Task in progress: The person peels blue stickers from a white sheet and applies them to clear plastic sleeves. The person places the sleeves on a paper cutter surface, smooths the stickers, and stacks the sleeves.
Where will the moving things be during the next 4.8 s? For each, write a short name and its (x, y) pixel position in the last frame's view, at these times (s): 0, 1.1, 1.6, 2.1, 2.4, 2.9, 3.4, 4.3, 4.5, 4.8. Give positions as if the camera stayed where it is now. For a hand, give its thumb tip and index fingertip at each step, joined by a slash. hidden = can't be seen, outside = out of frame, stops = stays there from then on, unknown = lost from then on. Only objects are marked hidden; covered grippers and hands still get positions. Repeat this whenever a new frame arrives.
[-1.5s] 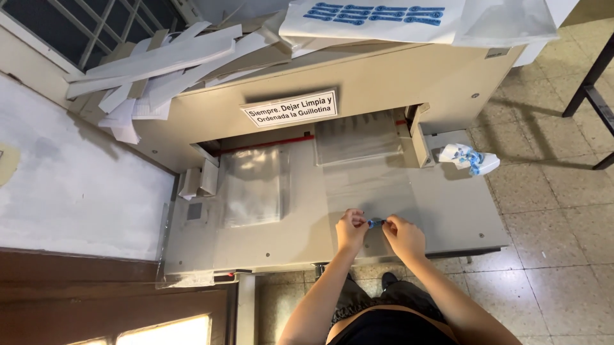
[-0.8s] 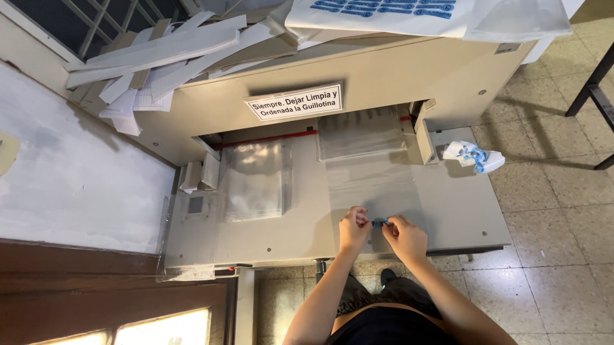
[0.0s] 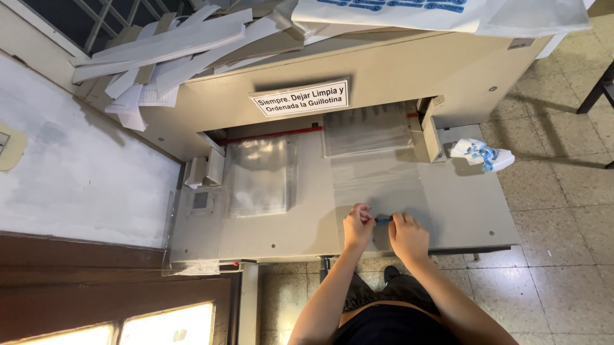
blue sticker: (382, 220) (381, 219) (381, 219) (385, 221) (387, 235) (380, 203) (378, 196) (376, 176) (376, 172) (375, 165)
clear plastic sleeve: (381, 203) (381, 203) (381, 203) (381, 203) (380, 207) (382, 198) (381, 196) (376, 185) (375, 186) (378, 179)
left hand: (371, 220)/(369, 209) (371, 220)/(370, 211) (371, 222)/(362, 213) (384, 251)/(382, 221) (375, 242)/(372, 246) (359, 184)/(362, 182) (351, 161)/(358, 147) (367, 171)/(365, 173) (354, 171)/(358, 157) (344, 159)/(351, 150)
right hand: (394, 221)/(395, 222) (392, 221)/(393, 223) (394, 217)/(399, 219) (414, 228)/(409, 209) (422, 249)/(417, 224) (416, 213)/(427, 185) (381, 222)/(376, 206) (368, 198)/(371, 171) (367, 194)/(369, 170) (374, 202)/(367, 184)

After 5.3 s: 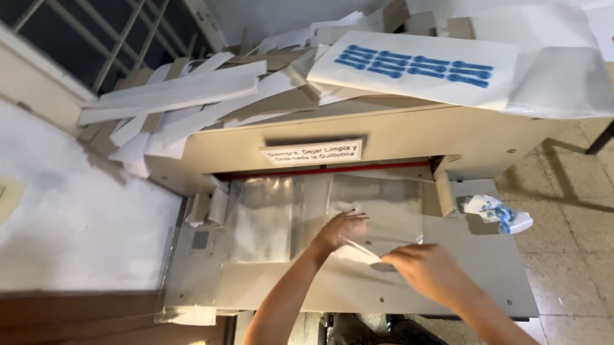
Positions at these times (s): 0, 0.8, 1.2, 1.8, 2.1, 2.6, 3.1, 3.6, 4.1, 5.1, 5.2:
blue sticker: hidden hidden hidden (335, 279) (342, 255) (347, 239) hidden hidden hidden (368, 223) (370, 228)
clear plastic sleeve: (369, 249) (347, 268) (352, 259) (364, 256) (378, 229) (385, 225) (384, 240) (392, 250) (363, 256) (381, 247) (380, 250)
thick stack of clear plastic sleeves: (264, 219) (264, 219) (264, 219) (264, 219) (264, 219) (260, 218) (331, 245) (346, 247) (351, 252) (380, 253) (380, 256)
left hand: (365, 238)/(370, 218) (319, 255)/(315, 260) (368, 278)/(382, 275) (327, 293)/(317, 306) (299, 245)/(294, 234) (283, 218)/(276, 210) (342, 247)/(339, 238) (346, 235)/(312, 225) (332, 243)/(325, 240) (361, 263)/(337, 203) (361, 259)/(351, 209)
right hand: (397, 263)/(381, 263) (381, 271)/(377, 241) (384, 258)/(378, 243) (403, 226)/(390, 220) (418, 233)/(416, 229) (426, 235)/(421, 224) (407, 267)/(403, 254) (455, 249)/(418, 241) (370, 245)/(374, 242) (402, 284)/(390, 253) (406, 288)/(389, 261)

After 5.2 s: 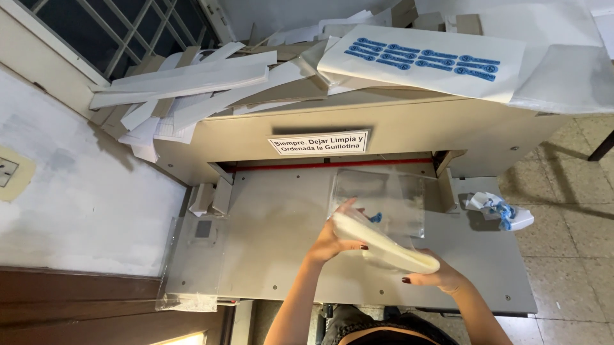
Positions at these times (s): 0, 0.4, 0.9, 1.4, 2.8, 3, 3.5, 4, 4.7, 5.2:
clear plastic sleeve: (384, 240) (383, 239) (403, 242) (422, 260) (454, 275) (449, 274) (434, 272) (430, 277) (418, 272) (449, 213)
thick stack of clear plastic sleeves: (384, 244) (384, 241) (375, 239) (400, 248) (436, 272) (443, 274) (442, 278) (446, 282) (429, 276) (473, 220)
left hand: (366, 246)/(356, 199) (363, 238)/(359, 240) (348, 232)/(338, 246) (372, 233)/(372, 235) (407, 251)/(398, 251) (414, 253)/(397, 245) (454, 270)/(421, 254) (441, 277)/(424, 251) (387, 247)/(383, 249) (430, 295)/(426, 289)
right hand: (408, 279)/(391, 252) (400, 262)/(399, 250) (466, 238)/(439, 232) (491, 260)/(482, 253) (519, 255)/(482, 263) (493, 265)/(477, 262) (461, 265)/(464, 260) (455, 269)/(461, 264) (438, 262)/(441, 258) (465, 233)/(468, 229)

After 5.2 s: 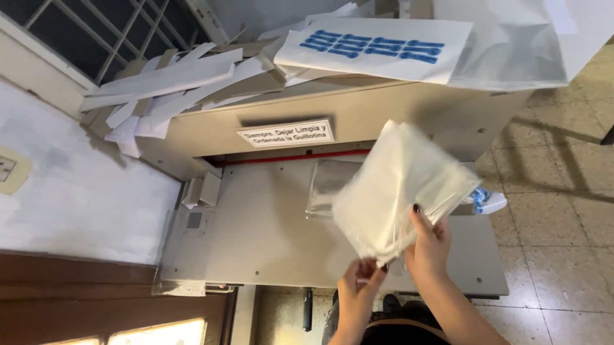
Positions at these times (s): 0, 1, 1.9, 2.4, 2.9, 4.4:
clear plastic sleeve: (403, 192) (377, 182) (368, 208) (313, 229) (282, 226) hidden
thick stack of clear plastic sleeves: (403, 192) (375, 182) (367, 208) (311, 229) (280, 226) (243, 198)
left hand: (383, 270)/(382, 265) (319, 226)/(327, 227) (319, 234)/(309, 215) (279, 250)/(281, 237) (271, 282)/(268, 277) (321, 213)/(311, 206)
right hand: (415, 210)/(421, 206) (389, 195)/(401, 187) (407, 231)/(393, 211) (349, 211)/(349, 209) (304, 200)/(296, 197) (393, 219)/(400, 210)

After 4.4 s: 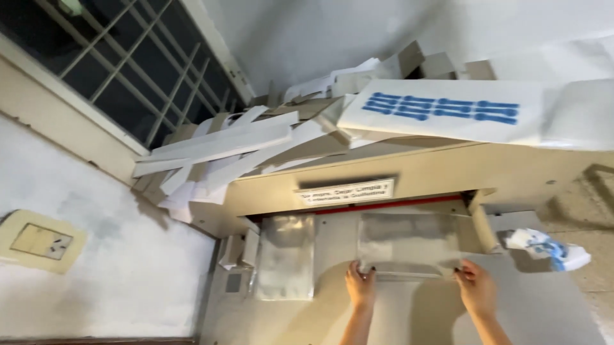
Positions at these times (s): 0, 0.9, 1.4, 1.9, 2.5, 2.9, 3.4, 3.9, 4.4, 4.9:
thin stack of clear plastic sleeves: (408, 244) (408, 244) (408, 244) (408, 244) (435, 244) (430, 250) (424, 242) (448, 249) (475, 269) (464, 264)
clear plastic sleeve: (408, 251) (414, 241) (424, 298) (435, 302) (440, 306) (438, 311) (441, 318) (438, 318) (452, 309) (480, 296)
left hand: (373, 267)/(360, 259) (372, 265)/(369, 261) (365, 276)/(369, 279) (386, 275)/(383, 280) (400, 263)/(391, 268) (401, 282)/(379, 254) (394, 274)/(387, 258) (403, 284)/(404, 266) (433, 275)/(433, 251) (400, 271)/(396, 269)
right hand: (455, 271)/(460, 261) (449, 257)/(448, 252) (479, 276)/(478, 287) (465, 258)/(478, 244) (478, 289)/(470, 262) (467, 274)/(464, 266) (470, 265)/(466, 256) (500, 244)/(493, 228) (503, 266)/(497, 265) (537, 264)/(522, 248)

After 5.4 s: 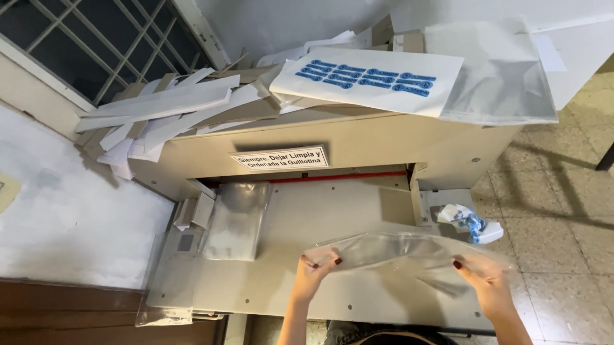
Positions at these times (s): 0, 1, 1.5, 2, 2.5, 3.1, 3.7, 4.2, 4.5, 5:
thin stack of clear plastic sleeves: (403, 253) (391, 231) (337, 203) (355, 199) stops
clear plastic sleeve: (408, 271) (344, 280) (343, 261) (355, 264) (359, 260) stops
blue sticker: (411, 90) (411, 90) (411, 90) (411, 90) (411, 90) (411, 90) (411, 90) (416, 96) (415, 97) (339, 77)
left hand: (340, 259)/(338, 265) (307, 268)/(313, 274) (310, 275)/(317, 281) (305, 271)/(304, 265) (323, 225)/(312, 218) (321, 213)/(319, 199) (418, 111)/(425, 94) (415, 109)/(422, 98) (415, 107)/(420, 99) (332, 79)/(336, 76)
right hand: (458, 264)/(455, 256) (384, 203)/(380, 199) (367, 211)/(365, 193) (401, 243)/(410, 227) (393, 229)/(398, 209) (398, 213)/(394, 194) (440, 119)/(432, 111) (434, 118)/(431, 108) (435, 120)/(429, 106) (435, 116)/(431, 94)

